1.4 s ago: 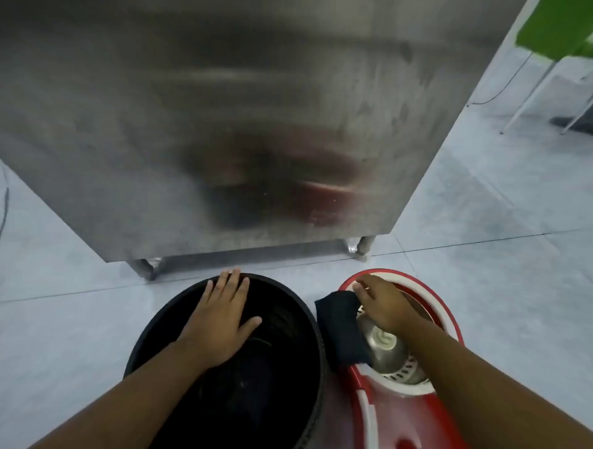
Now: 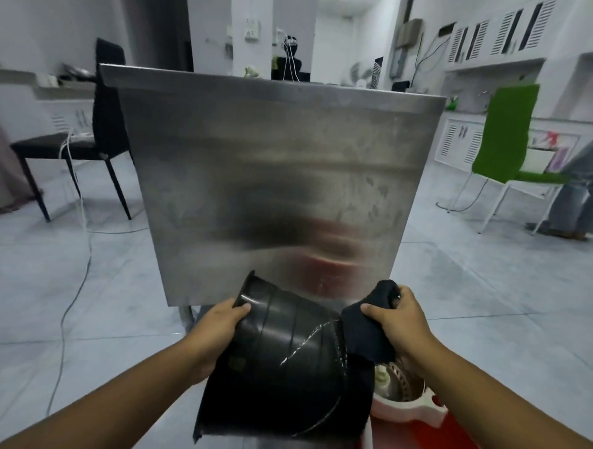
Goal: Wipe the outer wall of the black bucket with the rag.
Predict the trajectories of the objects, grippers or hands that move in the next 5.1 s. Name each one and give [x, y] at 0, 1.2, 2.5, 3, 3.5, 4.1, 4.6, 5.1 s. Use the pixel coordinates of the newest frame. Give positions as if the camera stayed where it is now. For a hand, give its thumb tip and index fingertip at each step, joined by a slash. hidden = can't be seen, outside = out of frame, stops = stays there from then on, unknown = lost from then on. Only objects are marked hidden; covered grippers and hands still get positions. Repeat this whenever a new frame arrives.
black plastic bucket: [283, 366] [270, 309] [294, 315] [291, 313] [282, 304] [280, 297] [298, 317] [300, 332]
dark rag: [369, 324] [325, 308] [354, 283] [373, 289] [357, 288] [303, 302] [363, 288] [318, 284]
left hand: [250, 305]/[263, 309] [217, 246]/[234, 255] [250, 272]/[272, 278] [254, 259]/[266, 273] [228, 258]/[249, 276] [232, 258]/[258, 270] [245, 270]/[271, 282] [268, 287]/[292, 299]
right hand: [360, 302]/[379, 287] [296, 349]/[309, 291] [342, 284]/[346, 257] [381, 269]/[371, 274] [340, 308]/[363, 266] [293, 334]/[283, 293] [355, 302]/[353, 267] [328, 294]/[326, 259]

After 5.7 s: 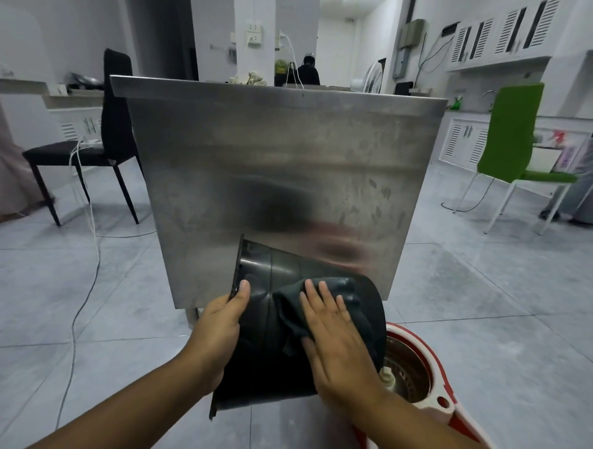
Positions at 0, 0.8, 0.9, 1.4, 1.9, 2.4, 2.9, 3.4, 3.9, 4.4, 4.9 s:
black plastic bucket: [287, 329] [297, 300] [295, 304] [260, 322] [285, 296] [278, 291] [275, 318] [289, 327] [299, 353] [293, 361] [279, 315]
dark rag: [315, 310] [383, 318] [377, 319] [330, 298] [359, 273] [368, 309] [289, 322] [349, 293] [319, 279] [380, 326] [349, 295]
left hand: [248, 276]/[271, 294] [279, 296]/[289, 286] [263, 287]/[273, 282] [209, 257]/[226, 266] [237, 266]/[254, 267] [251, 282]/[262, 280] [233, 261]/[253, 277] [252, 272]/[270, 290] [282, 289]/[284, 312] [276, 293]/[294, 307] [233, 264]/[256, 283]
right hand: [306, 328]/[305, 285] [388, 295]/[372, 306] [383, 293]/[367, 302] [320, 327]/[316, 290] [366, 278]/[368, 259] [374, 287]/[364, 282] [279, 354]/[268, 310] [340, 315]/[340, 279] [324, 289]/[317, 264] [380, 302]/[366, 312] [355, 306]/[356, 276]

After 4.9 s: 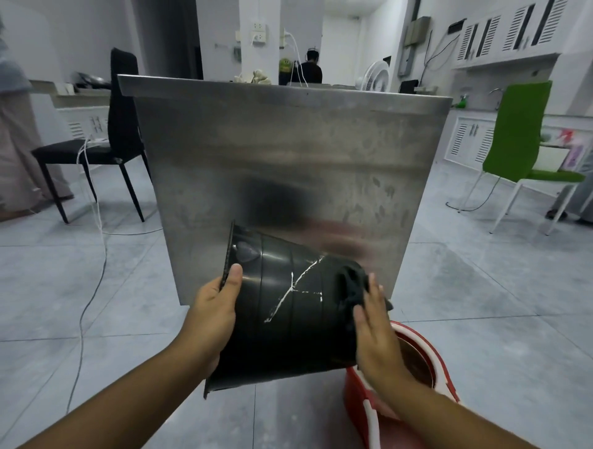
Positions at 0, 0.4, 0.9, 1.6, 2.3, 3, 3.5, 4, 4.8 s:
black plastic bucket: [283, 310] [289, 332] [287, 339] [312, 329] [293, 276] [302, 339] [281, 335] [308, 344] [290, 366]
dark rag: [352, 292] [301, 304] [332, 311] [374, 296] [370, 293] [348, 278] [316, 314] [365, 288] [302, 304]
left hand: [238, 260]/[261, 279] [270, 288]/[288, 300] [256, 284]/[273, 297] [287, 304]/[286, 324] [260, 275]/[271, 272] [281, 302]/[297, 316] [253, 287]/[273, 304] [270, 297]/[284, 313] [250, 292]/[267, 305]
right hand: [358, 303]/[359, 273] [292, 341]/[289, 292] [316, 343]/[321, 298] [382, 296]/[369, 310] [365, 287]/[366, 267] [346, 290]/[342, 262] [307, 346]/[305, 296] [369, 289]/[362, 304] [306, 311]/[289, 296]

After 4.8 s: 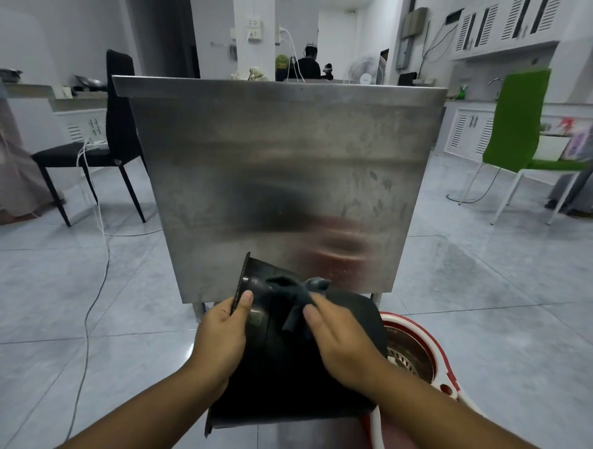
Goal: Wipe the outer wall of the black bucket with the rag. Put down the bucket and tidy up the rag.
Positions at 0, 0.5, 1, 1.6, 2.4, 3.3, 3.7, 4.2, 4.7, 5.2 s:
black plastic bucket: [287, 356] [271, 363] [239, 383] [255, 388] [265, 397] stops
dark rag: [298, 296] [379, 298] [372, 305] [372, 300] [311, 311] [340, 324] [314, 307] [322, 310] [344, 316] [348, 324]
left hand: [248, 287]/[265, 299] [261, 334]/[264, 326] [263, 422]/[267, 416] [295, 441]/[296, 417] [309, 283]/[308, 287] [321, 279]/[344, 281] [302, 273]/[319, 269] [297, 275]/[308, 283] [322, 299]/[325, 283] [328, 310]/[326, 297]
right hand: [303, 303]/[286, 289] [393, 260]/[370, 272] [375, 284]/[368, 288] [375, 281]/[365, 281] [323, 299]/[322, 294] [357, 281]/[331, 313] [369, 274]/[319, 308] [349, 289]/[347, 266] [363, 298]/[360, 274] [374, 297]/[362, 288]

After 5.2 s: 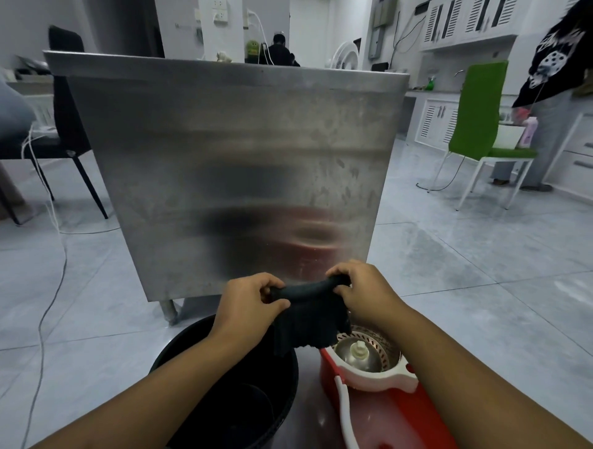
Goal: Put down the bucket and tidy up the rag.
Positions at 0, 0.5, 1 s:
dark rag: [310, 313] [331, 310] [338, 318]
left hand: [289, 300]/[286, 288] [298, 272]/[295, 274] [318, 313]/[319, 296]
right hand: [336, 285]/[325, 276] [350, 268]/[349, 268] [351, 300]/[344, 293]

